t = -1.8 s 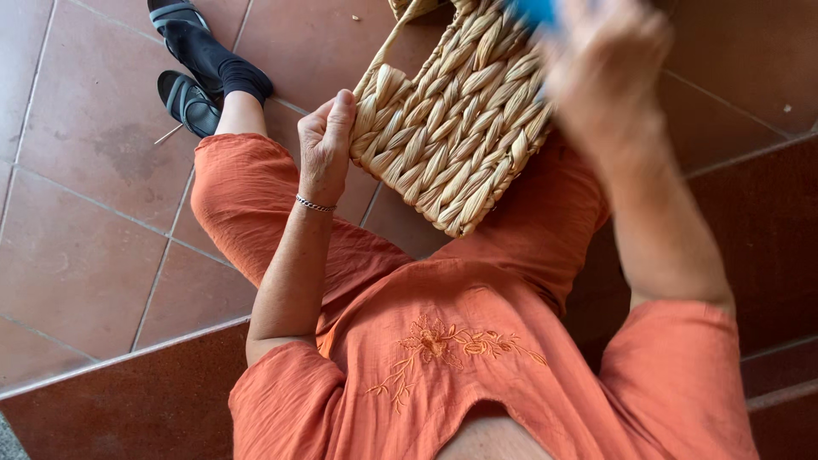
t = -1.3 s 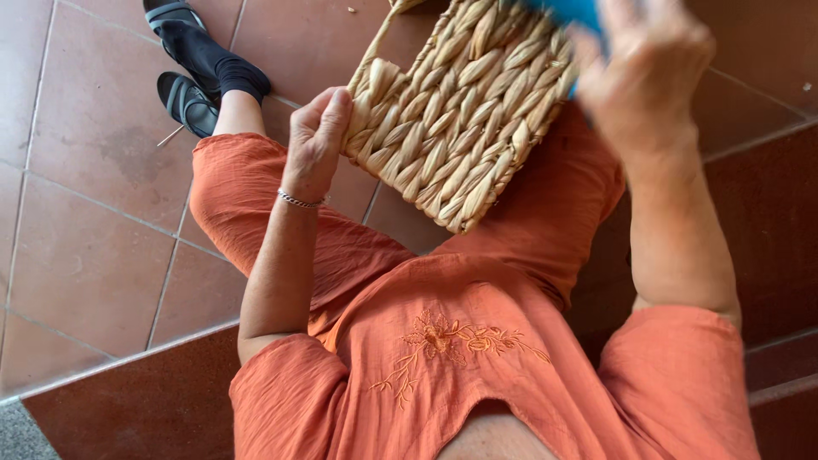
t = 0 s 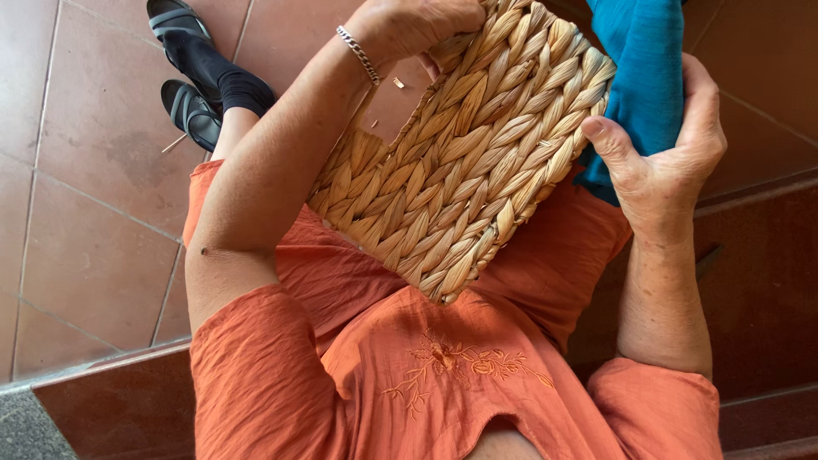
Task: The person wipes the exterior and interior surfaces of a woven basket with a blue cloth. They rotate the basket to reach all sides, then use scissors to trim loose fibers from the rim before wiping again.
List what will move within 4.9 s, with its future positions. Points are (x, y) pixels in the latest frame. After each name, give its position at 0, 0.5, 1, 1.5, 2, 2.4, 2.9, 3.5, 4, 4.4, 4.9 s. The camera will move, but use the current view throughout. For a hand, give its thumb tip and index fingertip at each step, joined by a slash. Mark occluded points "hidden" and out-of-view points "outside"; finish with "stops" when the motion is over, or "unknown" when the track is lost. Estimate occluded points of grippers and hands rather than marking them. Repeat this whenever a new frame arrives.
woven basket: (463, 151) (482, 151) (486, 113) (482, 93) (495, 75) (502, 55) (474, 58) (448, 57) (454, 75) (512, 83) (470, 128)
blue cloth: (639, 83) (698, 112) (403, 255) (461, 23) outside (388, 161) (429, 53) outside (454, 8) (375, 140) outside
left hand: (483, 17)/(478, 40) (352, 78)/(349, 99) (332, 111)/(353, 138) (339, 97)/(362, 113) (363, 90)/(381, 119) (353, 83)/(377, 106) (334, 59)/(353, 83) (322, 45)/(342, 63) (329, 63)/(348, 75) (351, 68)/(366, 89) (365, 77)/(377, 90)
right hand: (585, 125)/(658, 64) (656, 118)/(716, 43) (421, 281)/(397, 259) (479, 70)/(477, 60) outside (440, 181)/(415, 162) (464, 94)/(465, 80) (492, 34)/outside (483, 56)/(497, 25) (397, 171)/(384, 142) (532, 59)/(560, 30)

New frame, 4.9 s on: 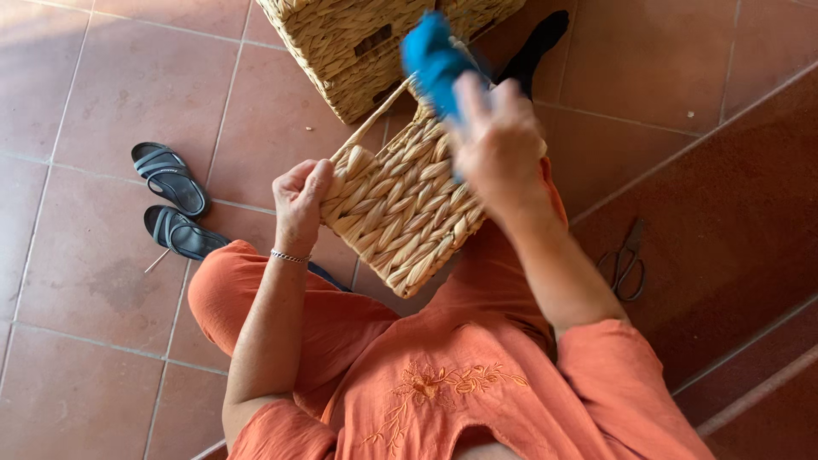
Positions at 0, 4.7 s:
woven basket: (415, 185) (395, 174)
blue cloth: (438, 70) (420, 189)
dark metal scissors: (626, 259) (625, 120)
left hand: (323, 164)/(334, 174) outside
right hand: (442, 120)/(452, 96) (608, 120)/(621, 111)

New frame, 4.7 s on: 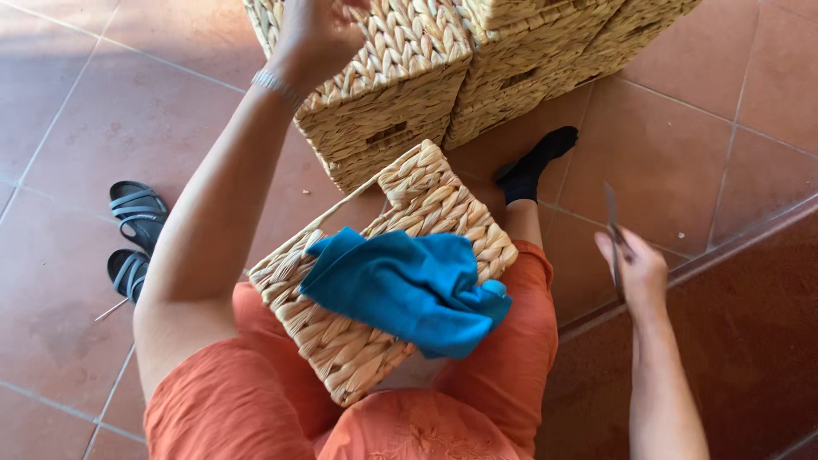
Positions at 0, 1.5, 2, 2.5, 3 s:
woven basket: (383, 268) (407, 239) (426, 229) (432, 239) (407, 267)
blue cloth: (406, 287) (472, 144) (348, 259) (355, 258) hidden
dark metal scissors: (616, 240) (628, 447) (628, 447) (628, 447) hidden
left hand: (348, 31)/(359, 20) (321, 234)/(331, 234) (313, 221)/(325, 233) (307, 222)/(323, 235) (295, 231)/(311, 242)
right hand: (600, 240)/(612, 231) (471, 198)/(476, 187) (391, 296)/(380, 287) (380, 304)/(381, 292) unknown

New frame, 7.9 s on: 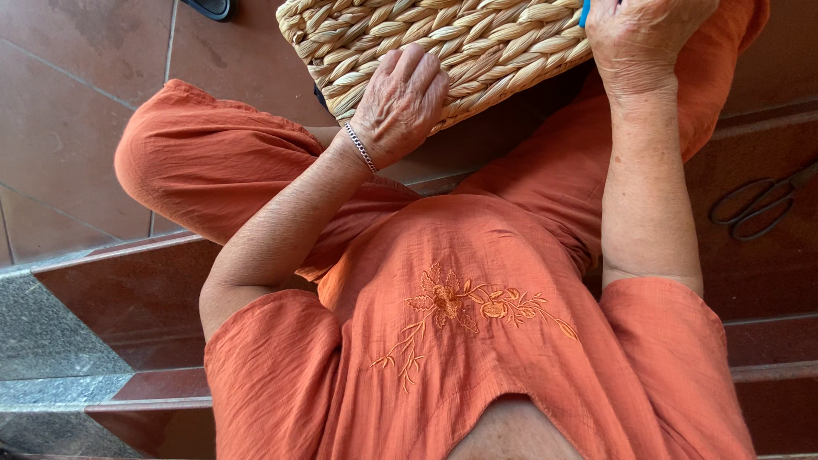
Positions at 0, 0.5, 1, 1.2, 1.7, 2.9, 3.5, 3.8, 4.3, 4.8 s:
woven basket: (460, 45) (504, 18) (487, 5) outside outside outside stops
blue cloth: hidden (376, 31) outside outside outside (456, 10) (422, 7) (427, 7) outside outside
left hand: (433, 92)/(440, 74) (318, 45)/(273, 13) (320, 57)/(307, 29) (313, 64)/(317, 38) (324, 43)/(327, 15) (443, 47)/(430, 1) (361, 31)/(352, 5) (343, 13)/outside (357, 17)/(346, 1) (335, 30)/outside

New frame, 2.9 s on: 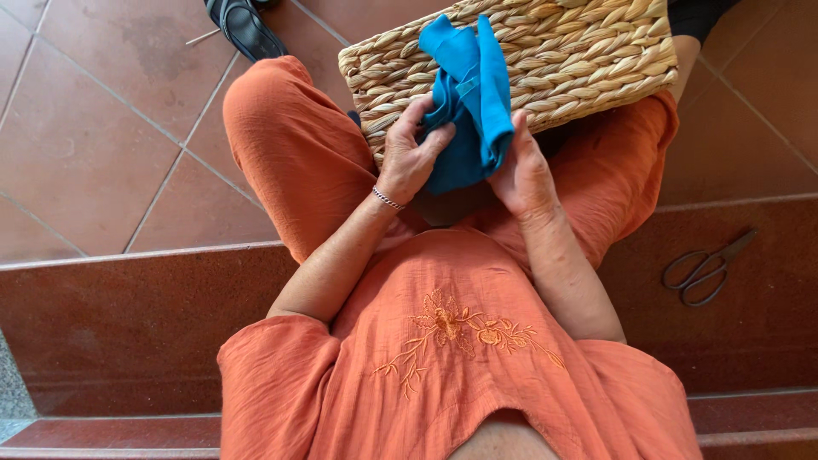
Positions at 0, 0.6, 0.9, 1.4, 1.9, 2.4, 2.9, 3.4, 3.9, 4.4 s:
woven basket: (514, 64) (514, 64) (514, 64) (514, 64) (514, 64) (514, 64) (514, 64) (501, 84) (509, 80) (509, 80)
blue cloth: (467, 102) (438, 102) (445, 99) (537, 105) (548, 92) (455, 98) (449, 108) (510, 99) (455, 98) (462, 105)
left hand: (453, 127)/(447, 95) (389, 109)/(385, 91) (381, 92)/(380, 77) (390, 97)/(383, 87) (374, 100)/(350, 76) (403, 125)/(386, 92) (394, 134)/(385, 97) (418, 136)/(416, 115) (427, 134)/(423, 106) (433, 138)/(422, 97)
right hand: (533, 110)/(480, 101) (486, 103)/(524, 76) (512, 92)/(540, 97) (719, 100)/(703, 73) (721, 92)/(722, 56) (429, 162)/(440, 123) (515, 119)/(535, 120) (576, 93)/(590, 94) (449, 146)/(461, 118) (449, 146)/(507, 78)

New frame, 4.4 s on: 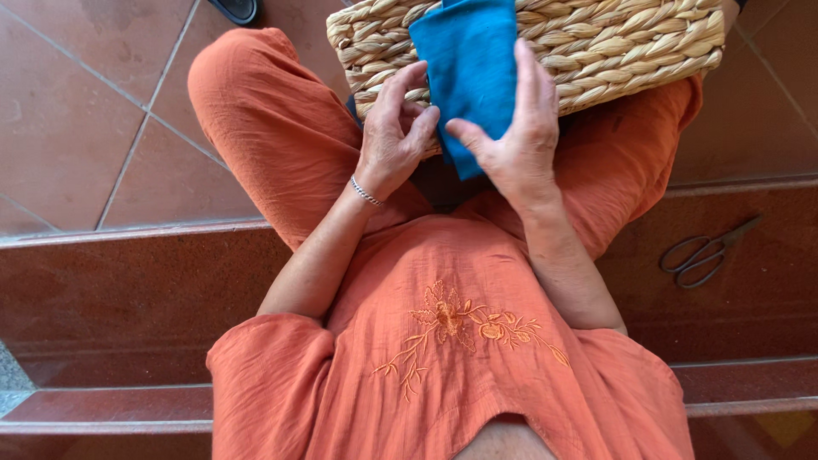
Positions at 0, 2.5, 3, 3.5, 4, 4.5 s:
woven basket: (530, 49) (540, 54) (536, 68) (528, 73) (511, 77) (522, 62)
blue cloth: (470, 77) outside (356, 81) (733, 55) (494, 51) (712, 49)
left hand: (436, 113)/(425, 65) (371, 85)/(354, 55) (363, 105)/(363, 85) (363, 86)/(370, 65) (339, 108)/(355, 95) (346, 93)/(358, 79)
right hand: (454, 123)/(525, 48) (622, 12)/outside (398, 118)/(404, 79) (749, 22)/(782, 11) (528, 113)/(541, 79) (728, 10)/(730, 0)

